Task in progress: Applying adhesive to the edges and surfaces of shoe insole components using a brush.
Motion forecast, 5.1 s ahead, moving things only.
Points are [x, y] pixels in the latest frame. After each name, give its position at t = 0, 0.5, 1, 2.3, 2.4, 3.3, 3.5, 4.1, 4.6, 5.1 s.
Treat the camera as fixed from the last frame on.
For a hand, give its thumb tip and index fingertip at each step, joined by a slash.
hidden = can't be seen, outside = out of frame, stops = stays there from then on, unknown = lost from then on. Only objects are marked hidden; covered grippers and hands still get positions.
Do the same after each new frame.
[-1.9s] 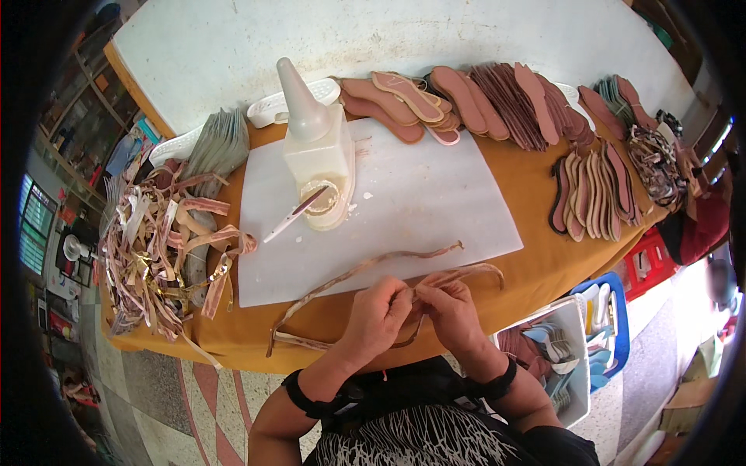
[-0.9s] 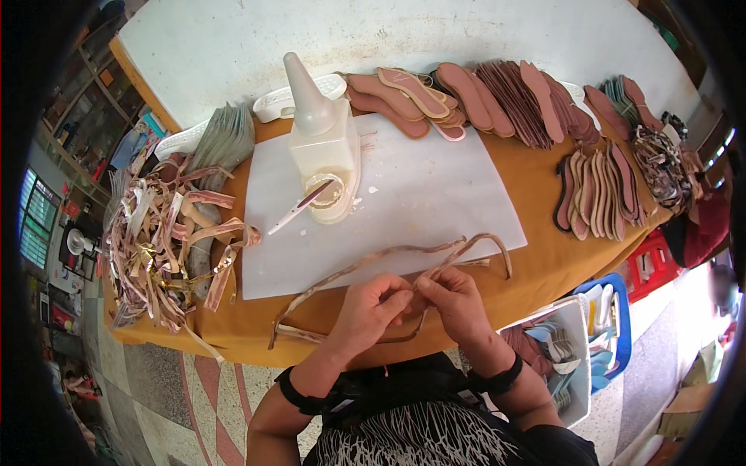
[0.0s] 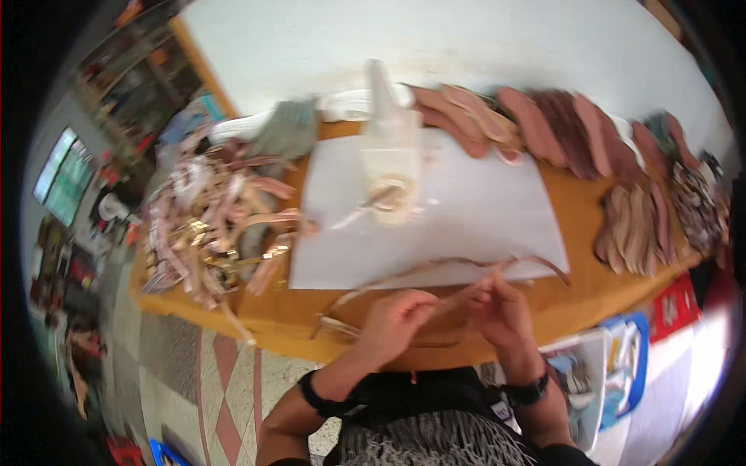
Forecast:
thin pinkish-brown strap: [457, 299] [404, 278] [383, 265] stops
black strap: hidden hidden hidden hidden hidden [140, 211] [97, 213] [63, 213] [164, 194] [170, 207]
left hand: [427, 308]/[431, 302] [333, 282]/[333, 281] [284, 274]/[280, 271] [184, 213]/[180, 211] [157, 201]/[156, 200] [150, 198]/[156, 204] [108, 185]/[111, 189] [131, 151]/[131, 148] [174, 147]/[178, 152] [174, 199]/[171, 199]
right hand: [499, 271]/[493, 281] [484, 264]/[474, 266] [499, 261]/[489, 255] [457, 280]/[455, 281] [458, 280]/[455, 282] [458, 285]/[456, 288] [454, 284]/[452, 288] [449, 288]/[447, 290] [455, 286]/[453, 286] [457, 290]/[456, 290]

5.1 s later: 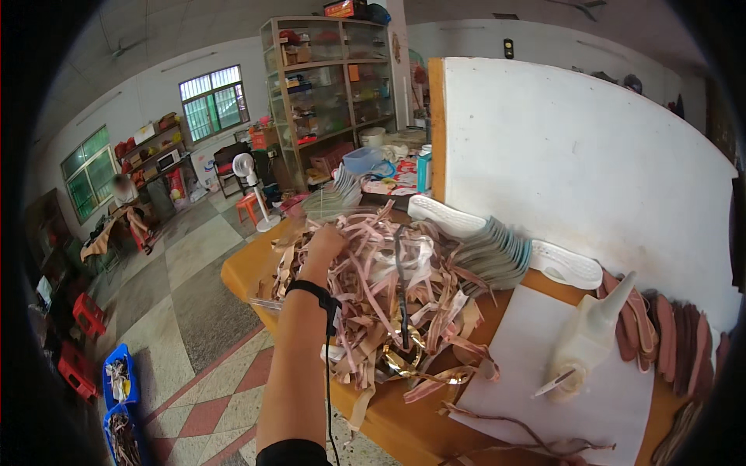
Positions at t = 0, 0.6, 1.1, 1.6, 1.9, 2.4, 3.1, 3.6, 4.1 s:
long tan and pink strap: hidden hidden hidden hidden hidden hidden [293, 230] [396, 158] outside
tangled bunch of pink and beige straps: [371, 282] [378, 283] [377, 299] [367, 280] [364, 269] [374, 277] [382, 291] stops
left hand: [346, 238]/[340, 233] [334, 174]/[333, 164] [436, 258]/[435, 258] [332, 261]/[307, 265] [411, 234]/[396, 227] [381, 237]/[374, 218] [296, 243]/[296, 246] [403, 210]/[403, 201] outside
right hand: [562, 461]/[560, 460] [562, 458]/[558, 458] outside/[564, 462] [566, 463]/[565, 459] [570, 463]/[569, 459] [571, 462]/[568, 459] [569, 462]/[567, 459] outside outside

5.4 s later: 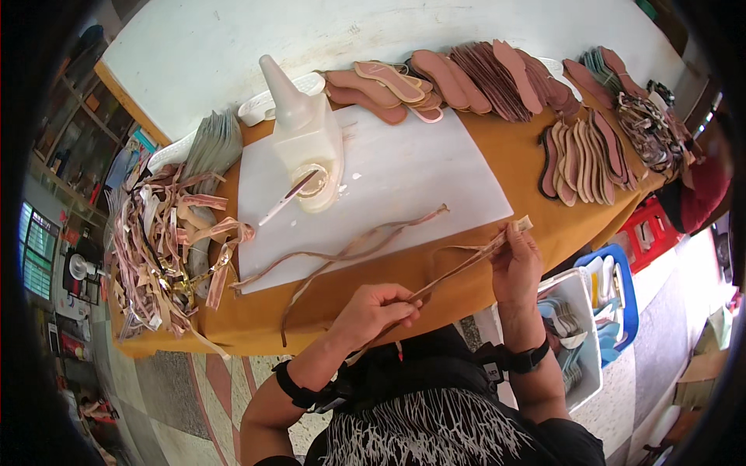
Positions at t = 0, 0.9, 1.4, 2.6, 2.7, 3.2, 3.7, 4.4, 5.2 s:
long tan and pink strap: [437, 281] [438, 282] [430, 269] [427, 275] [427, 279] stops
left hand: [412, 308]/[416, 306] [430, 290]/[439, 296] [426, 276]/[432, 277] [417, 283]/[422, 287] [415, 285]/[422, 287] [419, 282]/[417, 285] [417, 283]/[415, 286] [415, 283]/[417, 290] [416, 280]/[415, 282]
right hand: [516, 224]/[505, 225] [472, 230]/[457, 233] [435, 262]/[418, 263] [433, 267]/[426, 260] [432, 272]/[424, 262] [426, 281]/[423, 269] [425, 281]/[416, 270] [428, 277]/[418, 261] [427, 285]/[430, 280]

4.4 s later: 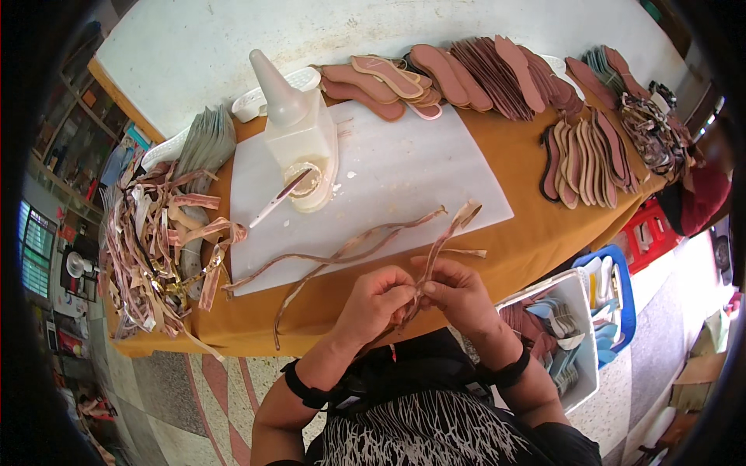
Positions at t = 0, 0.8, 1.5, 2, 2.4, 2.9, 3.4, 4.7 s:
long tan and pink strap: [420, 287] [418, 285] [425, 289] [433, 282] [429, 286] [434, 287] [438, 285] [424, 292]
left hand: [411, 288]/[413, 295] [412, 285]/[410, 287] [414, 283]/[417, 289] [428, 289]/[422, 288] [417, 286]/[423, 293] [429, 289]/[429, 295] [428, 296]/[430, 295] [409, 305]/[407, 305]
right hand: [425, 283]/[414, 265] [423, 290]/[427, 285] [431, 292]/[426, 296] [438, 280]/[434, 283] [436, 288]/[432, 291] [432, 288]/[435, 290] [446, 274]/[443, 280] [434, 274]/[435, 282]

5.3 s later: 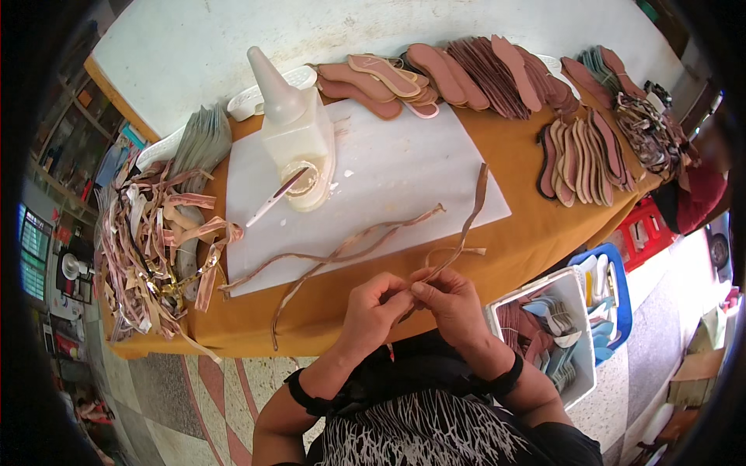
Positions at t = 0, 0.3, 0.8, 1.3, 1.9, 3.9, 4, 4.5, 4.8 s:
long tan and pink strap: [420, 285] [424, 282] [438, 274] [446, 266] [436, 276] [388, 270] [387, 267] [381, 259] [378, 260]
left hand: [411, 292]/[409, 294] [415, 293]/[413, 297] [432, 302]/[428, 298] [430, 307]/[426, 303] [410, 302]/[411, 311] [253, 326]/[252, 330] [244, 320]/[242, 325] [240, 314]/[237, 301] [231, 296]/[231, 305]
right hand: [416, 285]/[413, 281] [433, 272]/[426, 270] [447, 259]/[439, 270] [457, 243]/[449, 259] [467, 225]/[459, 231] [482, 217]/[473, 211] [491, 216]/[482, 211] [507, 218]/[503, 216] [514, 214]/[510, 214]

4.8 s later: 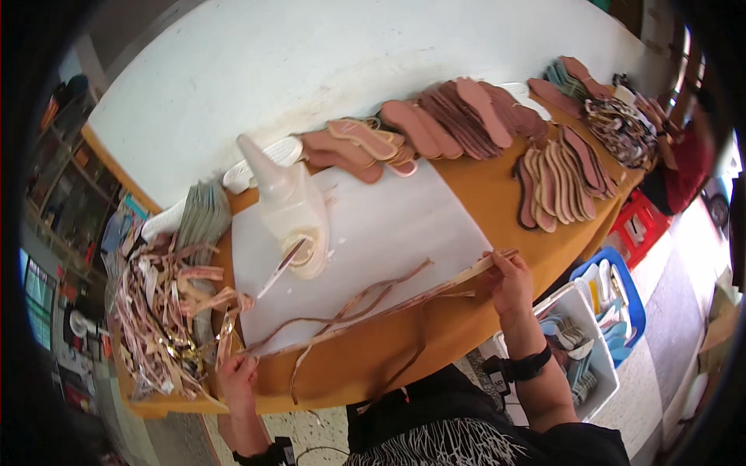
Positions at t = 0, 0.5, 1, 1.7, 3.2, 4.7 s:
long tan and pink strap: [379, 315] [365, 317] [371, 316] [442, 293] [349, 328] [351, 306]
left hand: [249, 358]/[250, 366] [256, 354]/[252, 359] [264, 349]/[255, 347] [443, 294]/[441, 301] [313, 345]/[314, 349] [247, 347]/[250, 350]
right hand: [498, 252]/[495, 252] [474, 255]/[477, 253] [477, 255]/[480, 253] [502, 259]/[502, 256] [494, 239]/[492, 237] [480, 233]/[476, 235]

